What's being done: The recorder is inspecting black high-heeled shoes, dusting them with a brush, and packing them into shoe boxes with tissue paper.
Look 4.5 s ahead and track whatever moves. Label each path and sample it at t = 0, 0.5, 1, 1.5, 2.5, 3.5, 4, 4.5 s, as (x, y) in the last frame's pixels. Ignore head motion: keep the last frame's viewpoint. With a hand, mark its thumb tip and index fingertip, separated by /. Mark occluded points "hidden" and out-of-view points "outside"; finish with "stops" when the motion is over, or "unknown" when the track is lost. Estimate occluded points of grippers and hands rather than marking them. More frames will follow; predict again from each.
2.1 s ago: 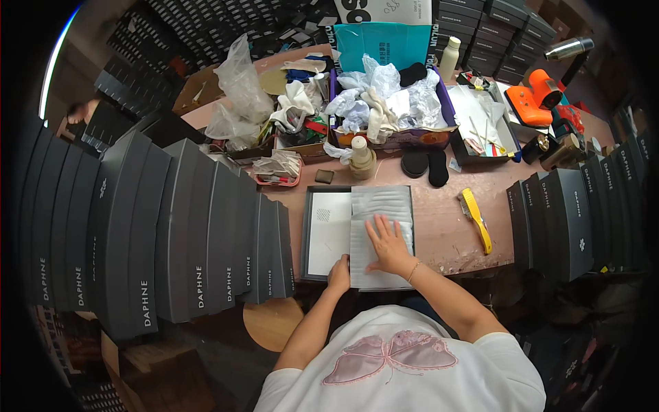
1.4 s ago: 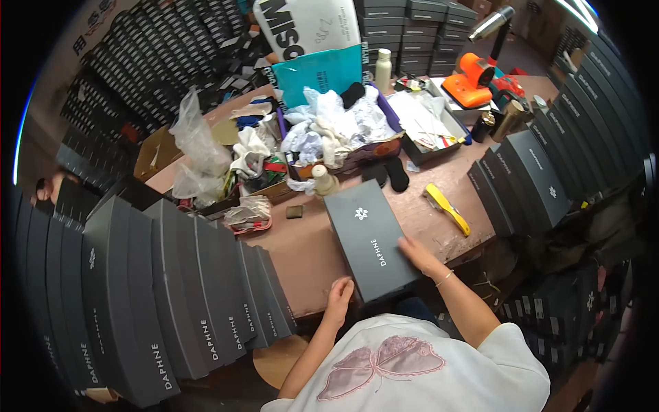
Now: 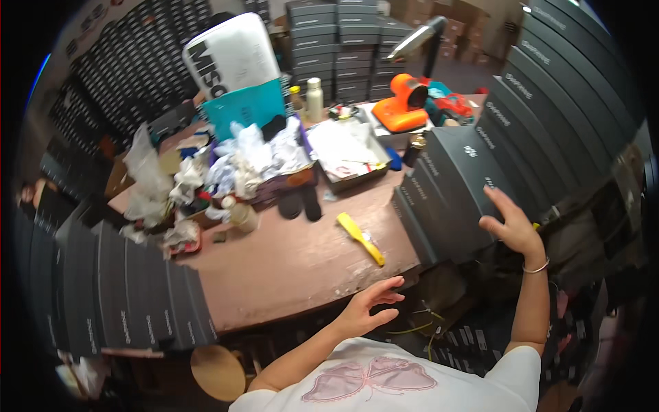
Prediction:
dark gray DAPHNE box lid: (63, 281) (63, 281) (70, 251) (275, 288) (191, 290) stops
dark gray shoe box base: (89, 291) (89, 291) (97, 288) (284, 303) (263, 276) stops
white ribbed foam sheet: hidden hidden hidden hidden (239, 271) (233, 288) stops
white fabric shoe bag: hidden hidden hidden hidden (246, 263) (246, 263) (268, 276) (312, 254)
small white and blue packet: hidden hidden hidden hidden (275, 268) (260, 291) (245, 304) (276, 308)
small clear labeled packet: hidden hidden hidden hidden (285, 290) (269, 307) (252, 317) (274, 321)
right hand: (480, 227)/(489, 189) (202, 319)/(155, 282) (79, 262)/(90, 233) (295, 296)/(303, 294) (243, 331)/(239, 328) (268, 291)/(261, 271) (304, 287)/(303, 277) (292, 287)/(289, 276)

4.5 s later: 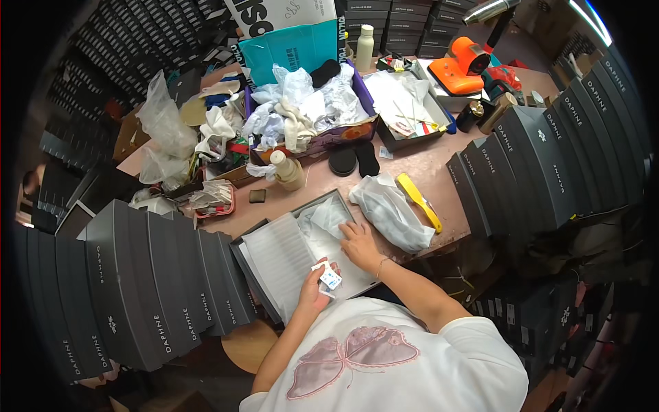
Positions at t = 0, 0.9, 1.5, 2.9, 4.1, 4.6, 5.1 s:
white ribbed foam sheet: (280, 257) (285, 242) (288, 236) hidden (291, 228) stops
black high-heeled shoe: hidden hidden hidden (288, 243) (345, 264) (328, 274) (308, 281)
white fabric shoe bag: (326, 218) (326, 218) (326, 218) (292, 234) (251, 251) stops
small clear labeled packet: (326, 290) (328, 276) (329, 266) stops
left hand: (323, 267)/(325, 258) (322, 256)/(307, 246) (317, 252)/(303, 244) (232, 247)/(252, 230) (289, 246)/(293, 241) (308, 260)/(334, 271) (275, 278)/(308, 282)
right hand: (345, 252)/(342, 240) (322, 265)/(318, 229) (352, 237)/(357, 218) (328, 293)/(319, 261) (381, 253)/(378, 230) (323, 254)/(324, 247) (324, 236)/(327, 230)

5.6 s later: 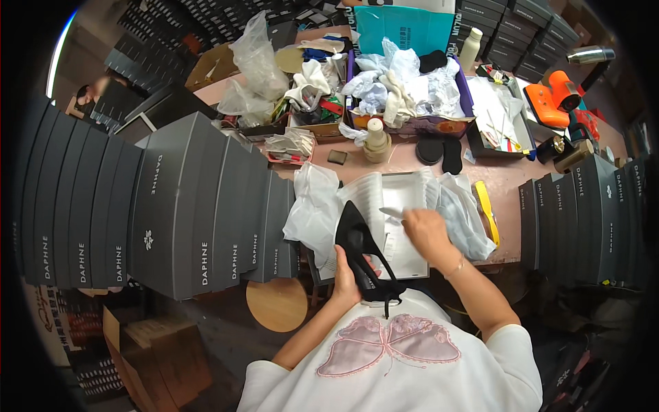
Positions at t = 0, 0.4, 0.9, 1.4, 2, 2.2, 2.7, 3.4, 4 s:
black high-heeled shoe: (366, 255) (372, 257) (369, 257) (360, 256) (412, 273) (420, 308) (439, 359) (403, 345) (355, 272)
white toe-shaped insert: (393, 213) (392, 218) (391, 223) (390, 228) (427, 260) (425, 303) (418, 312) (407, 324) (356, 249)
crumpled white tissue wad: (397, 213) (393, 219) (393, 219) (393, 219) (393, 219) (393, 219) (393, 219) (393, 219) (394, 198)
left hand: (334, 245)/(367, 257) (342, 237)/(373, 237) (357, 215)/(373, 221) (335, 210)/(357, 211) (404, 251)/(420, 261) (426, 289)/(431, 298) (456, 350)/(452, 356) (387, 329)/(406, 340) (335, 256)/(365, 275)
right hand: (399, 227)/(402, 216) (345, 237)/(355, 233) (356, 277)/(362, 251) (385, 230)/(385, 229) (441, 252)/(437, 245) (418, 313)/(424, 300) (441, 353)/(446, 348) (425, 320)/(423, 315) (395, 210)/(399, 194)

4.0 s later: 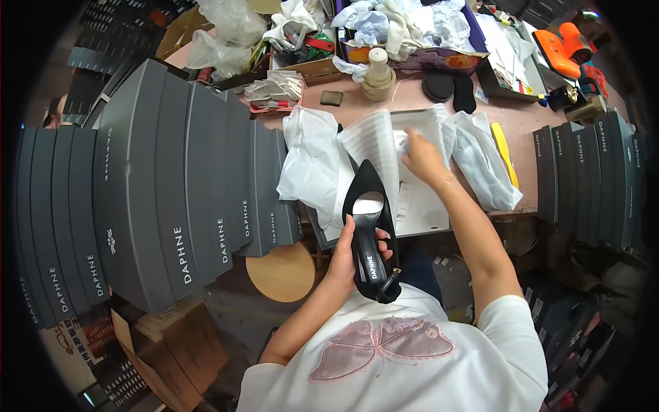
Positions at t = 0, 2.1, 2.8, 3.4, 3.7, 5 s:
black high-heeled shoe: (370, 232) (470, 192) (448, 183) (420, 198) (402, 197) (357, 151)
yellow brush: (505, 153) (505, 153) (501, 155) (474, 124) (437, 121) (512, 170)
crumpled white tissue wad: (403, 141) (459, 168) (435, 155) (413, 173) (408, 161) (334, 129)
left hand: (344, 215)/(381, 235) (436, 180)/(457, 209) (421, 169)/(450, 187) (413, 196)/(412, 194) (400, 201)/(379, 159) (328, 142)/(354, 137)
right hand: (404, 155)/(408, 136) (463, 173)/(476, 144) (501, 164)/(509, 139) (507, 133)/(502, 109) (480, 133)/(471, 103) (467, 170)/(482, 116)

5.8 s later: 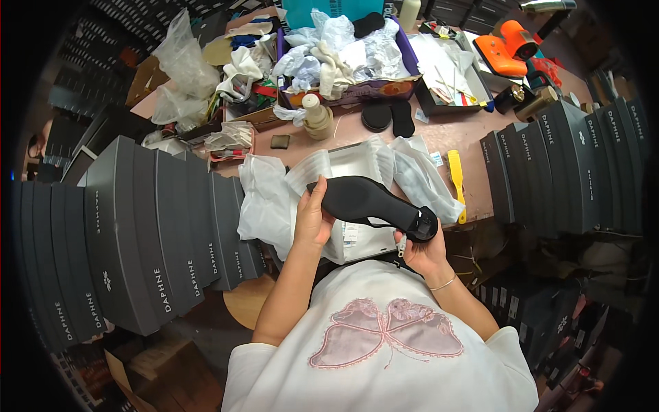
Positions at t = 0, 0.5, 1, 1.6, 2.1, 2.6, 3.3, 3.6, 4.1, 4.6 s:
black high-heeled shoe: hidden hidden hidden hidden hidden hidden (344, 256) (331, 247) (339, 238) (336, 234)
white fabric shoe bag: (423, 180) (423, 180) (416, 171) (353, 183) (308, 212) (314, 237) (258, 181) stops
crumpled white tissue wad: hidden hidden hidden hidden hidden hidden hidden (338, 218) (328, 212) (346, 173)
left hand: (322, 178)/(329, 178) (331, 187)/(321, 178) (318, 209)/(316, 202) (371, 233)/(340, 197) (273, 230)/(286, 208) (254, 218)/(272, 209) (338, 207)/(361, 226) (303, 216)/(343, 227) (313, 221)/(348, 217) (298, 218)/(336, 217)
right hand: (432, 211)/(406, 213) (435, 209)/(412, 211) (413, 215)/(422, 179) (382, 212)/(379, 182) (324, 254)/(309, 245) (365, 221)/(360, 185) (349, 205)/(356, 190) (334, 209)/(336, 193) (333, 216)/(334, 204) (329, 218)/(328, 213)

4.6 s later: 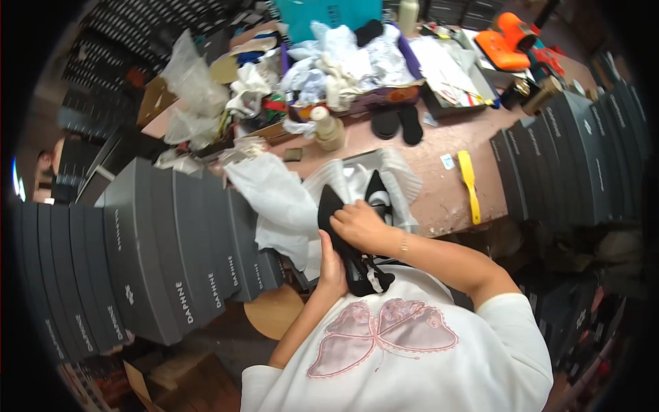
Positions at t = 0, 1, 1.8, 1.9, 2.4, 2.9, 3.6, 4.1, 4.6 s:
black high-heeled shoe: (350, 242) (362, 234) (345, 261) (346, 260) (334, 246) (351, 242) (347, 242) (341, 248) (337, 244)
white toe-shaped insert: hidden hidden (360, 167) (360, 167) (353, 173) (345, 224) (331, 221) (324, 227) (322, 224)
crumpled white tissue wad: (355, 182) (355, 182) (355, 182) (355, 182) (355, 182) (355, 182) (355, 182) (355, 182) (341, 236)
left hand: (312, 229)/(350, 226) (351, 227)/(351, 197) (322, 217)/(342, 216) (319, 232)/(344, 230) (303, 231)/(339, 224) (325, 231)/(355, 227) (317, 233)/(351, 226) (328, 241)/(351, 239) (310, 240)/(344, 230)
right hand: (343, 227)/(341, 223) (340, 218)/(352, 220) (352, 291)/(342, 270) (363, 276)/(350, 270) (362, 167)/(366, 157) (356, 242)/(352, 232) (365, 213)/(362, 203) (351, 217)/(330, 189) (347, 234)/(345, 219)

